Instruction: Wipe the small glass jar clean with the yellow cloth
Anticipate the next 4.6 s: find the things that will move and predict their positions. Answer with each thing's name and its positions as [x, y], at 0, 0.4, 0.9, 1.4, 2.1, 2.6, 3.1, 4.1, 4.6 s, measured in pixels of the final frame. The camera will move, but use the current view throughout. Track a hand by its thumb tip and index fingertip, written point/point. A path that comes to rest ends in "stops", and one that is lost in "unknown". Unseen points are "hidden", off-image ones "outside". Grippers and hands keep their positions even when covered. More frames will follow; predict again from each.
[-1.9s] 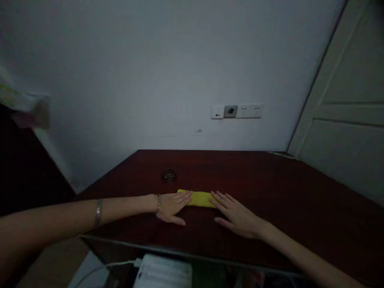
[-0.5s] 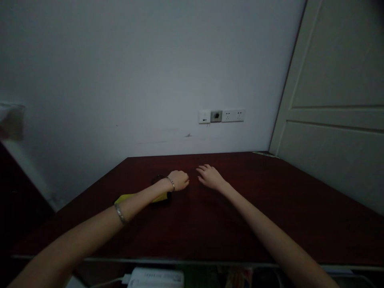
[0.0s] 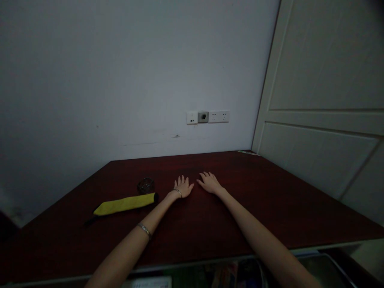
yellow cloth: [125, 204] [125, 204] [125, 204] [125, 204] [130, 205] [142, 195] [151, 187] [146, 189] [145, 188]
left hand: [194, 184]/[187, 178] [194, 184]/[187, 178] [194, 184]/[187, 178] [176, 173]/[178, 168] [108, 209]/[115, 198] [118, 202]/[119, 197] [131, 191]/[132, 187] unknown

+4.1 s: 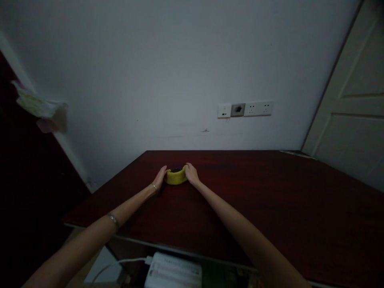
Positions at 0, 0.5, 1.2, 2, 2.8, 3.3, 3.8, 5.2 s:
yellow cloth: [176, 178] [176, 178] [204, 174] [226, 180] [225, 182] [225, 182] [224, 182] [233, 171]
small glass jar: [176, 171] [175, 171] [206, 167] [230, 171] [231, 173] [232, 173] [231, 178] [231, 178]
right hand: [187, 166]/[184, 163] [183, 164]/[181, 164] [212, 158]/[206, 160] [235, 164]/[228, 165] [232, 166]/[225, 168] [231, 166]/[227, 164] [233, 183]/[229, 178] [235, 168]/[229, 159]

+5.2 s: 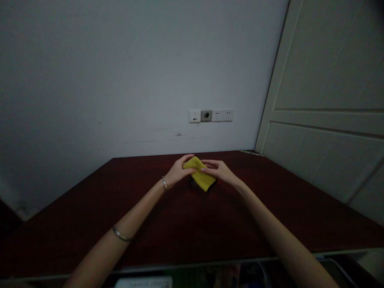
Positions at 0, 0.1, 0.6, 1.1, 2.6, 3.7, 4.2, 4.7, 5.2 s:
yellow cloth: [200, 173] [201, 174] [210, 162] [196, 170] [196, 175] [200, 178] [200, 177] [197, 177] [198, 172]
left hand: [196, 171]/[196, 156] [197, 171]/[196, 157] [196, 183]/[189, 170] [200, 184]/[192, 171] [200, 185]/[196, 177] stops
right hand: [203, 170]/[198, 162] [203, 170]/[200, 167] [212, 158]/[209, 161] [202, 170]/[194, 166] [201, 182]/[197, 182] [202, 177]/[202, 179] [196, 176]/[197, 178] [191, 175]/[193, 178] unknown

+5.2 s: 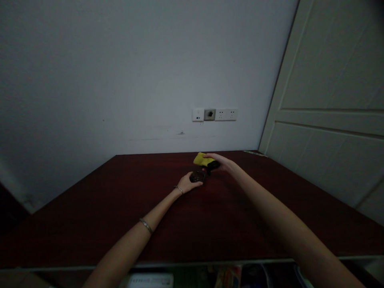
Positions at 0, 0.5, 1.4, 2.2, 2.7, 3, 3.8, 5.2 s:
yellow cloth: [200, 171] [200, 166] [193, 159] [194, 171] [195, 170] [195, 169] [187, 176] [203, 169]
left hand: [202, 184]/[196, 174] [195, 178]/[187, 162] [189, 161]/[192, 154] [190, 180]/[199, 180] unknown

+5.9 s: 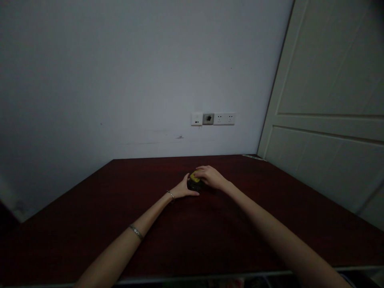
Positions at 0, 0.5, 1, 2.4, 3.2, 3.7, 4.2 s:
yellow cloth: [196, 178] [196, 183] [194, 181] [200, 184] [202, 178] [204, 174] [190, 174]
left hand: [198, 195]/[192, 172] [199, 193]/[194, 177] [198, 193]/[194, 179] [199, 192]/[193, 180] [199, 193]/[191, 174] [193, 171]/[191, 163] [191, 166]/[191, 164]
right hand: [201, 178]/[193, 178] [198, 182]/[194, 184] [197, 185]/[197, 186] [194, 180]/[199, 181] unknown

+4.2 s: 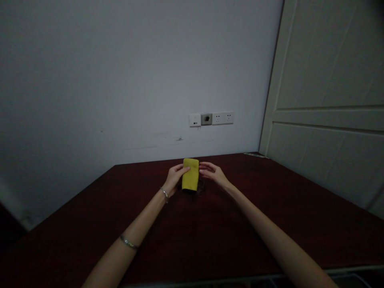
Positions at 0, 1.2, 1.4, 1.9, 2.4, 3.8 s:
yellow cloth: [190, 175] [194, 186] [194, 186] [189, 191] [193, 182] [216, 173]
left hand: [190, 167]/[190, 165] [192, 192]/[195, 192] [189, 191]/[194, 192] [195, 189]/[202, 182] [193, 179]/[201, 170] [194, 182]/[188, 171]
right hand: [201, 172]/[200, 164] [197, 197]/[197, 178] [196, 197]/[197, 178] [197, 196]/[196, 179] [197, 197]/[196, 178] [217, 168]/[215, 167]

